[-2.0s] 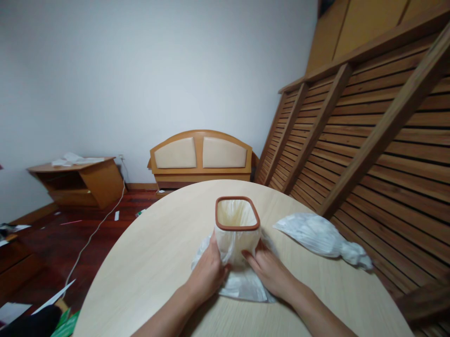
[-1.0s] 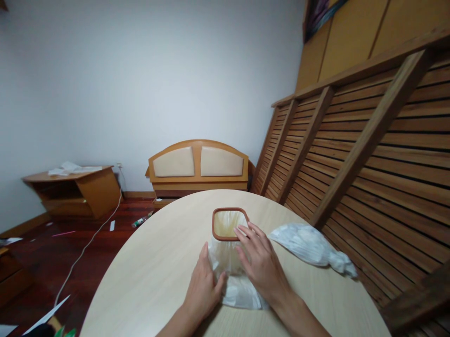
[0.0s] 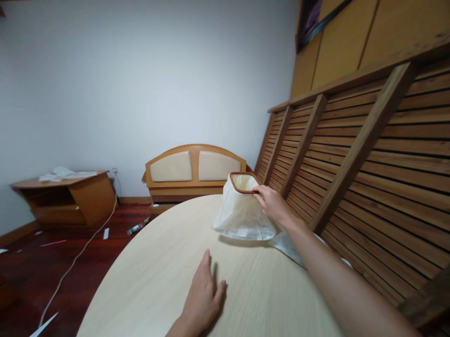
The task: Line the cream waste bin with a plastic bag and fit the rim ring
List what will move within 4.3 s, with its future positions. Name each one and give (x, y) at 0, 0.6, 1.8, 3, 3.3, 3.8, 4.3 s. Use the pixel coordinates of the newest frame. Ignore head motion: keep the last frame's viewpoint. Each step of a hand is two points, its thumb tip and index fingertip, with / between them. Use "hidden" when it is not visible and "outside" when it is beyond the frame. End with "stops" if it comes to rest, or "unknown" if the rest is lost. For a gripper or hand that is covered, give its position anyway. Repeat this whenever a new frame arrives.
cream waste bin: (243, 203) (264, 210) (271, 212) (276, 213) (276, 213) (276, 213) (269, 216)
brown rim ring: (245, 183) (270, 198) (277, 200) (278, 201) (278, 201) (278, 201) (272, 207)
translucent white plastic bag: (243, 213) (261, 215) (265, 216) (273, 216) (273, 216) (273, 216) (264, 221)
left hand: (222, 281)/(209, 253) (222, 283)/(214, 256) (223, 282)/(223, 263) unknown
right hand: (254, 194)/(249, 193) (279, 207)/(275, 207) (282, 210)/(278, 202) (236, 289)/(235, 262) unknown

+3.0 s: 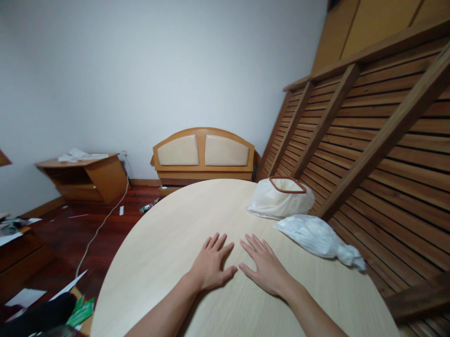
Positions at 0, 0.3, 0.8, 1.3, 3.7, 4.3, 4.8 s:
cream waste bin: (283, 198) (283, 198) (283, 198) (278, 201) (242, 238) stops
brown rim ring: (288, 185) (288, 185) (288, 185) (281, 191) (280, 252) stops
translucent white plastic bag: (280, 200) (280, 200) (280, 200) (271, 205) (233, 265) (236, 237) (234, 242)

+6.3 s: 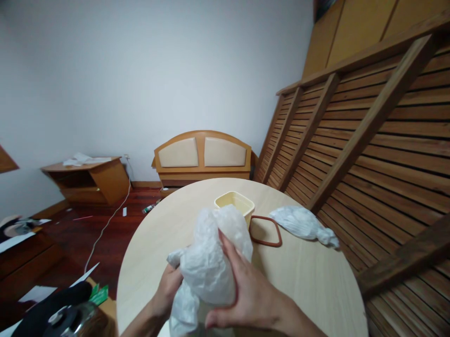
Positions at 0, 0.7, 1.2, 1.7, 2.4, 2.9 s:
translucent white plastic bag: (209, 265) (205, 272) (172, 233) stops
white plastic bag with contents: (302, 225) (302, 225) (302, 219) (261, 227) (237, 204) (243, 205)
right hand: (205, 328)/(214, 231) (278, 243)/(276, 228) (315, 224)/(319, 216) (269, 220)/(274, 211) (247, 211)/(246, 208) (258, 210)/(251, 200)

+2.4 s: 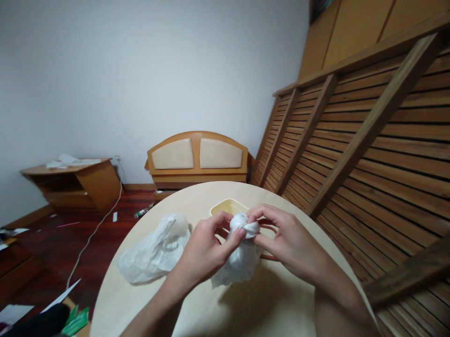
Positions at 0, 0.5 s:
white plastic bag with contents: (239, 249) (248, 247)
left hand: (246, 229)/(240, 229) (240, 232)/(236, 240)
right hand: (248, 231)/(247, 228) (261, 228)/(253, 217)

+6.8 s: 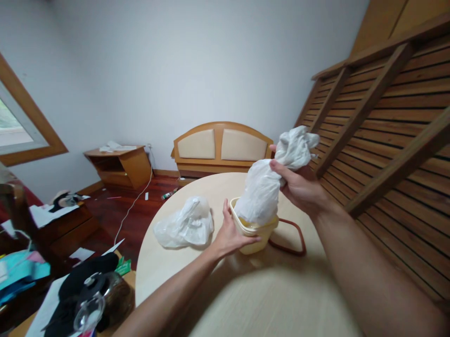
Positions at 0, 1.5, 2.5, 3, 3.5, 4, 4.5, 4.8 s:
cream waste bin: (255, 230) (263, 257) (263, 257) (263, 257) (263, 257) (263, 257) (263, 257) (268, 259)
white plastic bag with contents: (269, 183) (275, 193) (275, 221) (277, 222) (274, 224) (282, 217) (276, 225) (277, 221)
left hand: (262, 240)/(226, 197) (246, 187)/(249, 196) (260, 241)/(260, 195) (257, 234)/(266, 203) (257, 221)/(263, 194) (246, 210)/(239, 208) (252, 229)/(251, 228) (261, 237)/(254, 240)
right hand: (268, 161)/(269, 148) (284, 172)/(274, 159) (272, 242)/(263, 219) (274, 254)/(262, 202) (268, 244)/(256, 206) (277, 228)/(279, 184) (274, 243)/(262, 205) (271, 218)/(268, 210)

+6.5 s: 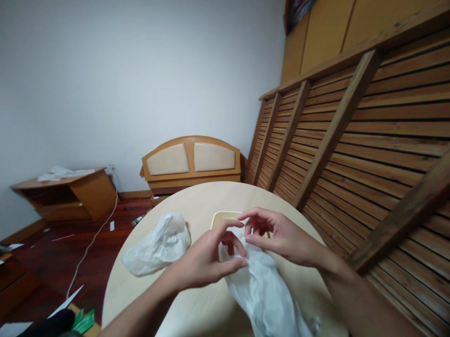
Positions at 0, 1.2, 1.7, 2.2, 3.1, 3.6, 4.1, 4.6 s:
cream waste bin: (225, 225) (225, 225) (225, 225) (225, 225) (225, 225) (225, 225) (231, 247) (229, 245)
white plastic bag with contents: (262, 288) (249, 285) (249, 239) (233, 228) (233, 238) (234, 252) (234, 255) (234, 256)
left hand: (245, 259)/(244, 231) (209, 277)/(208, 284) (199, 214)/(198, 216) (207, 234)/(203, 232) (207, 252)/(207, 254) (219, 258)/(205, 209) (223, 274)/(218, 224) (225, 271)/(229, 237)
right hand: (243, 234)/(235, 218) (300, 294)/(295, 286) (293, 224)/(289, 218) (264, 238)/(263, 238) (261, 264)/(259, 268) (256, 256)/(259, 209) (243, 279)/(244, 228) (235, 282)/(235, 239)

